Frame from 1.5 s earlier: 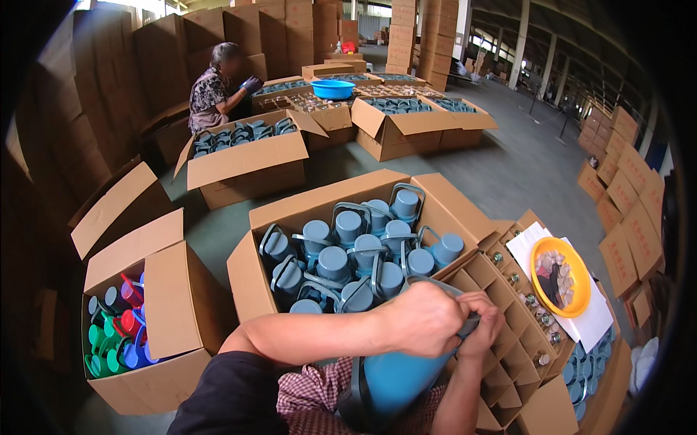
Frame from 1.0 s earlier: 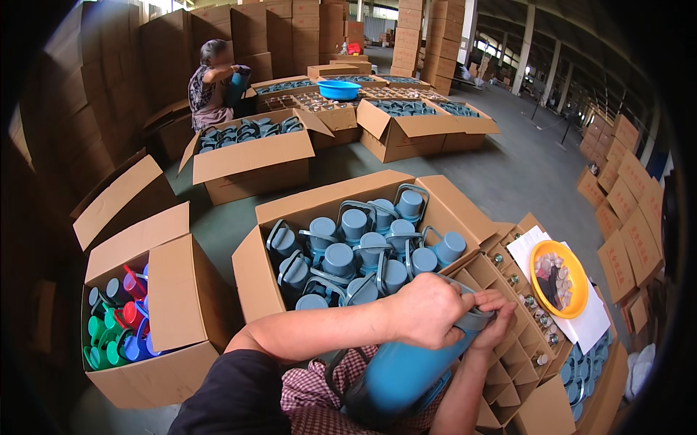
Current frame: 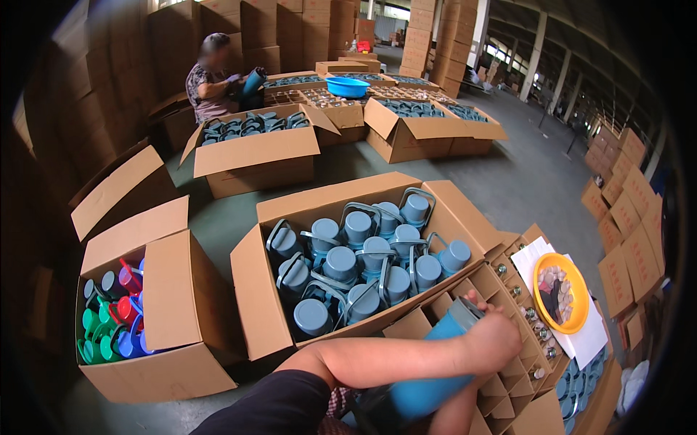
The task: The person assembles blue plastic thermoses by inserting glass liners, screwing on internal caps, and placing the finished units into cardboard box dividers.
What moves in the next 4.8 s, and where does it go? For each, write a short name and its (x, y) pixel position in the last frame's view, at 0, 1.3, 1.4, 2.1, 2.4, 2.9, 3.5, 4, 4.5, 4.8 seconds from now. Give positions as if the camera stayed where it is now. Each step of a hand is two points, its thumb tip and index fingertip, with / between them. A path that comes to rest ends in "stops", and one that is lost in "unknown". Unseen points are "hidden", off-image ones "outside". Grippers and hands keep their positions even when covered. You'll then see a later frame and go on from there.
blue plastic thermos: (425, 383) (440, 373) (439, 374) (448, 392) (425, 362) (326, 272) (337, 215) (415, 204) (431, 233) (434, 232)
grey thermos base cap: (468, 313) (489, 336) (491, 338) (511, 356) (472, 294) (360, 202) (387, 188) hidden hidden hidden
left hand: (502, 355)/(502, 338) (470, 298)/(475, 308) (466, 300)/(471, 311) (421, 370)/(424, 367) (375, 370)/(385, 360) (334, 282)/(356, 286) (342, 247)/(347, 253) (393, 191)/(402, 211) (407, 209)/(409, 216) (400, 228)/(402, 233)
right hand: (500, 306)/(488, 306) (524, 350)/(496, 350) (522, 355)/(499, 355) (537, 349)/(534, 341) (468, 388)/(460, 369) (454, 300)/(452, 294) (427, 244)/(429, 245) (443, 246)/(443, 246) stops

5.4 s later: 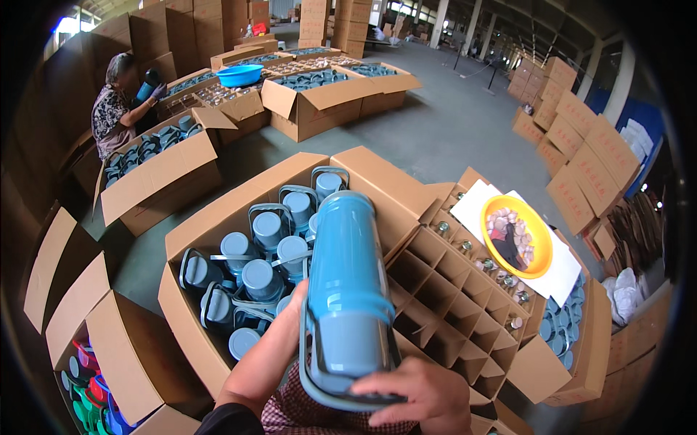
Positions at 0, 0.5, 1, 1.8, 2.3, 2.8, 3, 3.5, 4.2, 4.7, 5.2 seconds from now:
blue plastic thermos: (347, 291) (357, 341) (388, 377) (407, 365) (398, 329) (399, 348) (399, 348) (399, 348) (399, 348) (405, 366) (397, 384)
grey thermos base cap: (346, 198) (344, 238) (434, 316) (433, 289) (427, 276) (415, 247) (418, 256) (368, 202) (396, 241) (445, 312) (439, 332)
silvery glass liner: (514, 323) (514, 323) (514, 323) (514, 323) (508, 325) (510, 322) (529, 306) (479, 251) (431, 333) hidden hidden
left hand: (316, 266)/(341, 269) (341, 311)/(362, 310) (373, 350)/(383, 354) (455, 292)/(445, 281) (420, 293)/(427, 270) (400, 220)/(402, 232) (410, 251)/(426, 266) (414, 200)/(438, 201) (370, 224)/(387, 221) (429, 351)/(441, 292) (412, 366)/(422, 330)
right hand: (377, 416)/(355, 386) outside (487, 394)/(504, 363) (441, 284)/(438, 272) (508, 326)/(517, 320) (516, 328)/(522, 316) (533, 306)/(543, 287) (505, 302)/(510, 258) (449, 336)/(443, 321) (501, 298)/(469, 273) (498, 352)/(459, 330)

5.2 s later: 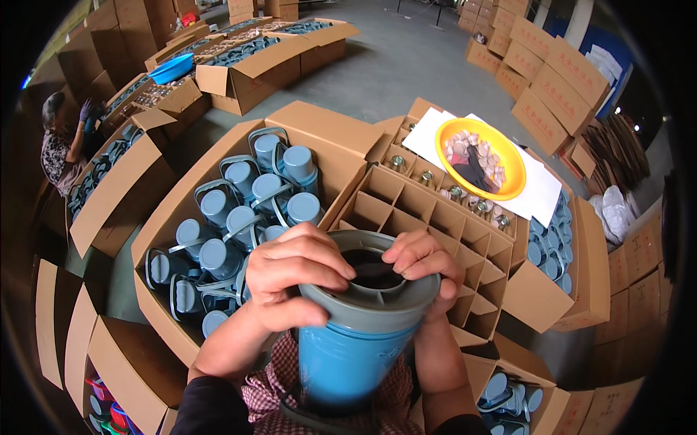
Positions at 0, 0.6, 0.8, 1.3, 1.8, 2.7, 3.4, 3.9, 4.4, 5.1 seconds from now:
blue plastic thermos: (354, 343) (343, 340) (349, 336) (356, 343) (356, 330) (354, 332) (361, 362) (368, 381) (376, 358) (379, 342)
grey thermos base cap: (370, 277) (353, 270) (364, 266) (406, 267) (381, 266) (395, 270) (378, 320) (416, 356) (425, 300) (432, 272)
left hand: (335, 326)/(343, 278) (304, 288)/(328, 257) (339, 274)/(346, 247) (411, 302)/(393, 266) (368, 288)/(360, 269) (397, 298)/(381, 276) (357, 258)/(373, 255) (397, 322)/(407, 330) (385, 303)/(399, 309) (338, 338)/(344, 329)
right hand: (459, 295)/(406, 270) (387, 319)/(389, 290) (462, 251)/(430, 198) (459, 226)/(407, 199) (468, 252)/(420, 209) (466, 242)/(389, 220) (437, 321)/(395, 309) (383, 382)/(362, 357) (430, 342)/(409, 321) (475, 260)/(466, 246)

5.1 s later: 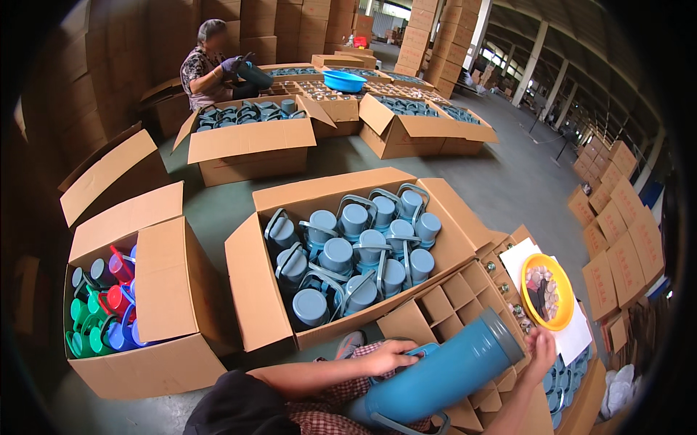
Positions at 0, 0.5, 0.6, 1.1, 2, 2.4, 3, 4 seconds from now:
blue plastic thermos: (438, 375) (423, 335) (433, 317) (465, 245) (445, 255) (445, 255) (445, 255) hidden
grey thermos base cap: (502, 336) (444, 258) (453, 240) hidden hidden hidden hidden hidden
cardboard box with dividers: (457, 315) (457, 315) (457, 315) (457, 315) (457, 315) (480, 322) (498, 346) (520, 290)
left hand: (415, 358)/(420, 354) (386, 348)/(393, 336) (399, 329)/(405, 319) (415, 252)/(416, 243) (401, 258)/(401, 246) (417, 311)/(428, 303) (423, 331)/(426, 325) (365, 81)/(364, 71)
right hand: (529, 338)/(525, 330) outside/(406, 433) (410, 424)/(419, 413) (492, 247)/(486, 248) (420, 259)/(420, 253) (450, 363)/(454, 360) (456, 398)/(463, 401) (631, 222)/(656, 209)

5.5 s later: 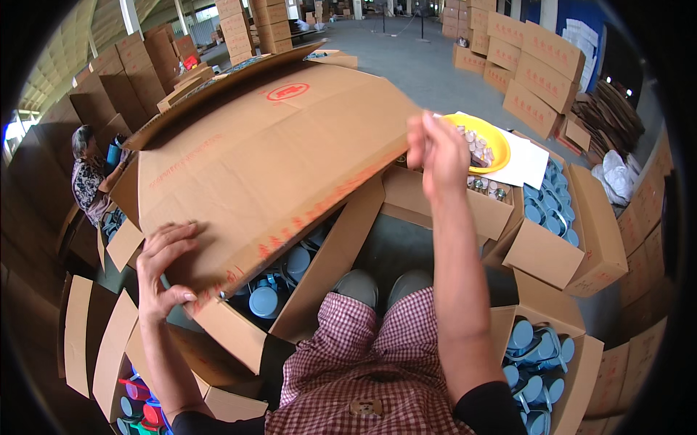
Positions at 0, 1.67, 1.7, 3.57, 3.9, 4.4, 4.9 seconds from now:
cardboard box with dividers: (267, 169) (253, 183) (255, 186) (318, 174) (331, 184) (325, 201) (324, 181)
white foam sheet: hidden (311, 165) (313, 164) (535, 254) (534, 255) (516, 198) (486, 156)
left hand: (193, 297)/(192, 246) (145, 174)/(158, 181) (145, 166)/(159, 173) (265, 138)/(269, 141) (316, 192)/(312, 197) (322, 213)/(316, 220) (325, 221)/(318, 229)
right hand: (421, 119)/(405, 125) (278, 227)/(282, 209) (283, 222)/(284, 210) (572, 315)/(568, 315) (562, 317)/(560, 316) (546, 249)/(544, 247) (498, 179)/(506, 179)

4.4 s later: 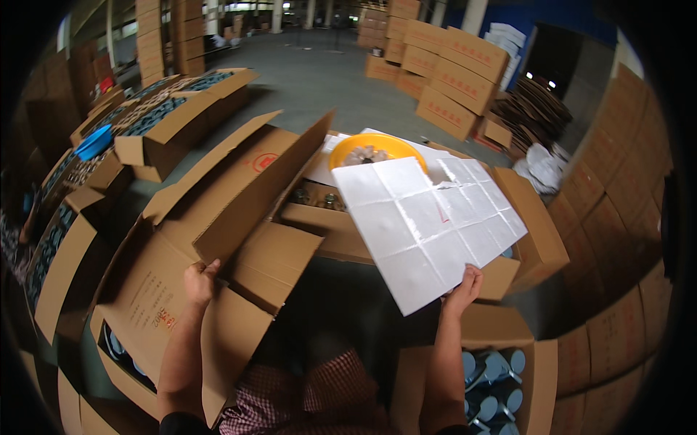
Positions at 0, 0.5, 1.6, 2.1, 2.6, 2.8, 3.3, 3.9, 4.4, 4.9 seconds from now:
cardboard box with dividers: (212, 256) (207, 235) (239, 208) (535, 343) hidden hidden hidden hidden hidden hidden
white foam sheet: (430, 223) (397, 175) (412, 171) stops
left hand: (217, 263)/(213, 269) (221, 272)/(216, 280) (114, 353)/(108, 349) (213, 257)/(194, 230) (545, 365)/(560, 337) (561, 420)/(581, 396) (455, 340)/(457, 328) (319, 288)/(322, 278) (240, 291)/(234, 262) (218, 304)/(213, 304)
right hand: (470, 271)/(468, 269) (411, 199)/(421, 196) (271, 293)/(269, 263) (525, 431)/(551, 398) unknown

